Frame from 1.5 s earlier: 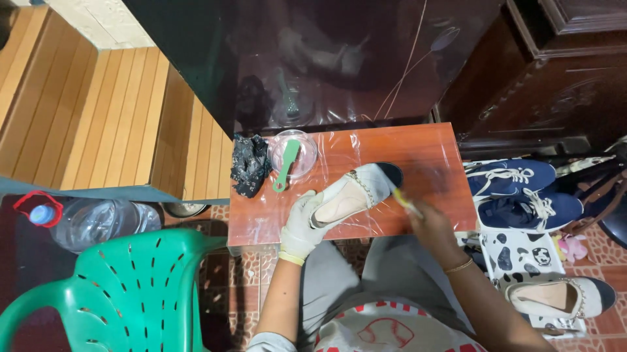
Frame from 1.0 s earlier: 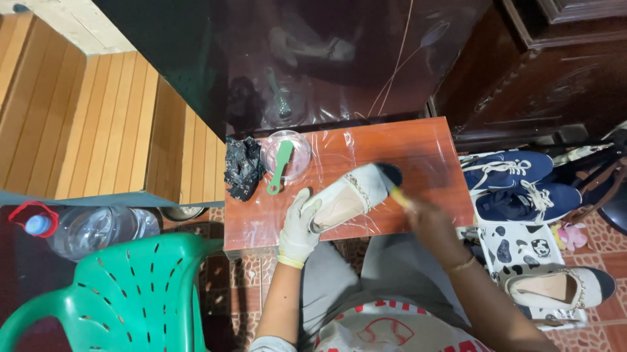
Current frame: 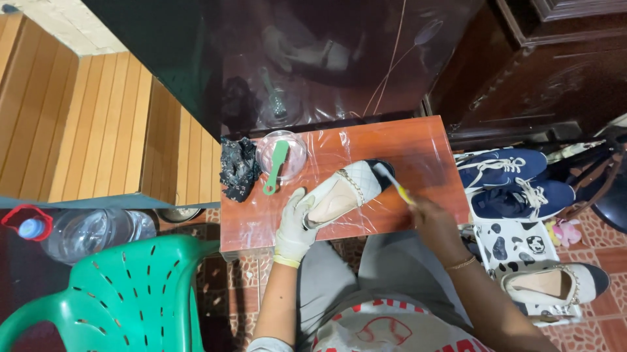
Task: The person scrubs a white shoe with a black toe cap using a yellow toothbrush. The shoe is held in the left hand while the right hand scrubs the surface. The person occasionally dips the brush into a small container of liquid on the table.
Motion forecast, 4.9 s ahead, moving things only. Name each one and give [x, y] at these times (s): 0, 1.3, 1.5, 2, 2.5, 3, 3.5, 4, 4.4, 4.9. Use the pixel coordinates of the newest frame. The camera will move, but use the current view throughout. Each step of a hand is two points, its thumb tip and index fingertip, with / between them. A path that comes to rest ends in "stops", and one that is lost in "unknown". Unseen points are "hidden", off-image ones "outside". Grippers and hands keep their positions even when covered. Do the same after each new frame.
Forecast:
yellow and white toothbrush: [400, 190] [404, 188] [398, 202] [400, 187] [390, 197] [397, 196] [409, 191] [397, 205] [395, 207] [401, 195]
left hand: [317, 216]/[311, 197] [325, 219]/[307, 202] [329, 218]/[309, 200] [329, 221]/[309, 201] [327, 221]/[307, 202] [327, 220]/[307, 201] [331, 219]/[311, 200] [328, 221]/[308, 203] [325, 221]/[308, 202] [318, 215]/[303, 200]
right hand: [405, 207]/[410, 200] [406, 209]/[412, 196] [400, 219]/[400, 208] [404, 203]/[402, 196] [389, 208]/[386, 197] [401, 214]/[397, 206] [415, 209]/[409, 192] [407, 228]/[399, 206] [401, 226]/[394, 206] [406, 214]/[400, 195]

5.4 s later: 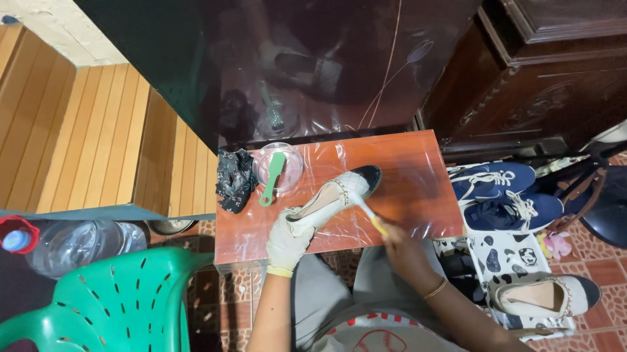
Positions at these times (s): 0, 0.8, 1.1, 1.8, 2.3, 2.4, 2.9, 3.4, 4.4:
white shoe with black toe cap: [334, 198] [337, 206] [337, 208] [329, 212] [341, 205] [349, 205] [344, 188] [348, 190] [352, 194]
yellow and white toothbrush: [373, 218] [387, 212] [392, 178] [320, 172] [360, 203] [349, 222] [348, 221] [367, 203] [372, 198]
left hand: [311, 227]/[297, 213] [325, 240]/[306, 220] [328, 241]/[308, 221] [325, 247]/[296, 199] [313, 220]/[298, 196] [316, 218]/[304, 197] [318, 219]/[309, 200] stops
right hand: [379, 235]/[372, 220] [395, 228]/[390, 215] [399, 198]/[401, 188] [332, 182]/[324, 172] [375, 223]/[367, 206] [354, 239]/[351, 222] [372, 239]/[358, 225] [375, 224]/[377, 215] [383, 219]/[383, 208]

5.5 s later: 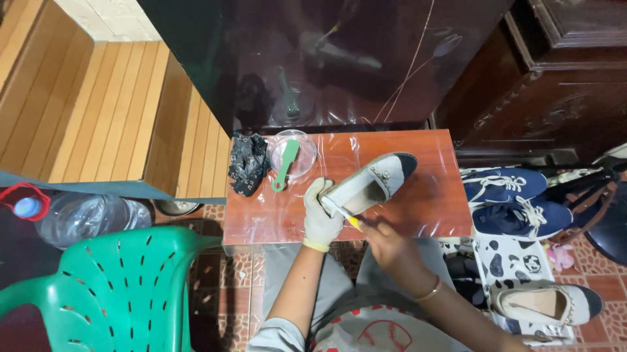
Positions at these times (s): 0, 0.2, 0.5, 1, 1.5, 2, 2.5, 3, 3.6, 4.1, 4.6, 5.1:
yellow and white toothbrush: [350, 218] [386, 191] [365, 214] [379, 199] [397, 187] [417, 175] [413, 181] [405, 191] [400, 197] [407, 194] [408, 185] [380, 203]
left hand: [336, 204]/[316, 182] [330, 207]/[316, 182] [333, 206]/[316, 181] [330, 208]/[317, 182] [333, 210]/[322, 184] [336, 211]/[326, 186] [335, 209]/[332, 188] [332, 203]/[334, 186] [359, 218]/[347, 191] [352, 207]/[334, 188] [330, 195]/[330, 190] [325, 192]/[327, 189]
right hand: [366, 239]/[361, 229] [392, 214]/[394, 208] [381, 231]/[377, 224] [394, 223]/[400, 225] [402, 203]/[402, 193] [425, 194]/[422, 181] [414, 198]/[414, 190] [413, 212]/[413, 201] [404, 214]/[401, 202] [408, 211]/[408, 198] [412, 206]/[411, 190] [390, 223]/[386, 211]

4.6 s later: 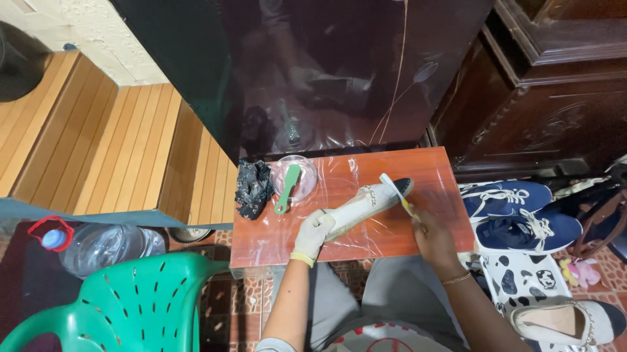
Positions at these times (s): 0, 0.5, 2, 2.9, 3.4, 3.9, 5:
yellow and white toothbrush: [405, 202] [379, 221] [435, 329] [399, 311] [359, 246] [372, 229] [357, 244]
right hand: [411, 222]/[408, 207] [390, 240]/[385, 229] outside [416, 325]/[422, 323] [377, 269]/[366, 261] [380, 249]/[375, 242] [367, 258]/[363, 253]

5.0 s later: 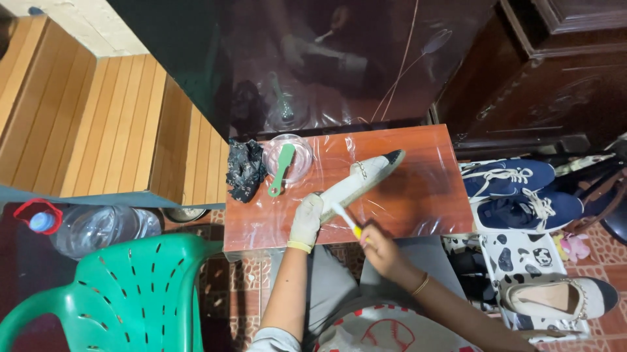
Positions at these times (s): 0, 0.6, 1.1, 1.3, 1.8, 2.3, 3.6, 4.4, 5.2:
white shoe with black toe cap: [359, 182] [361, 186] [361, 196] [354, 201] [354, 202] [364, 199] [366, 205] [367, 198] [363, 199]
yellow and white toothbrush: [354, 227] [356, 223] [375, 189] [335, 170] [331, 161] [416, 190] [390, 212] [360, 215] [366, 215]
left hand: [319, 197]/[321, 200] [329, 202]/[327, 200] [335, 214]/[326, 210] [333, 214]/[325, 207] [343, 225]/[318, 187] [353, 226]/[334, 198] [337, 229]/[335, 223] [328, 221]/[333, 218] [328, 218]/[331, 212]
right hand: [364, 242]/[360, 236] [372, 239]/[366, 232] [385, 208]/[386, 193] [351, 180]/[348, 170] [344, 172]/[340, 164] [431, 209]/[427, 199] [405, 226]/[391, 207] [375, 233]/[363, 215] [380, 231]/[368, 214]

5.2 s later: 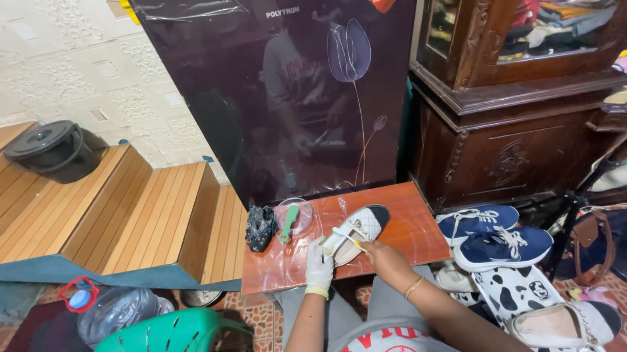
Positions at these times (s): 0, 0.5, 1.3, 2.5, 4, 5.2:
white shoe with black toe cap: [354, 234] [356, 232] [364, 225] [359, 221] stops
yellow and white toothbrush: [357, 242] [363, 239] [366, 238] [356, 238] [391, 216] [387, 221]
left hand: [328, 252]/[330, 247] [331, 248]/[329, 247] [332, 235]/[332, 232] stops
right hand: [369, 254]/[359, 242] [374, 250]/[365, 244] [376, 247]/[367, 239] [367, 250]/[357, 239] [398, 225]/[397, 216] [389, 230]/[389, 222]

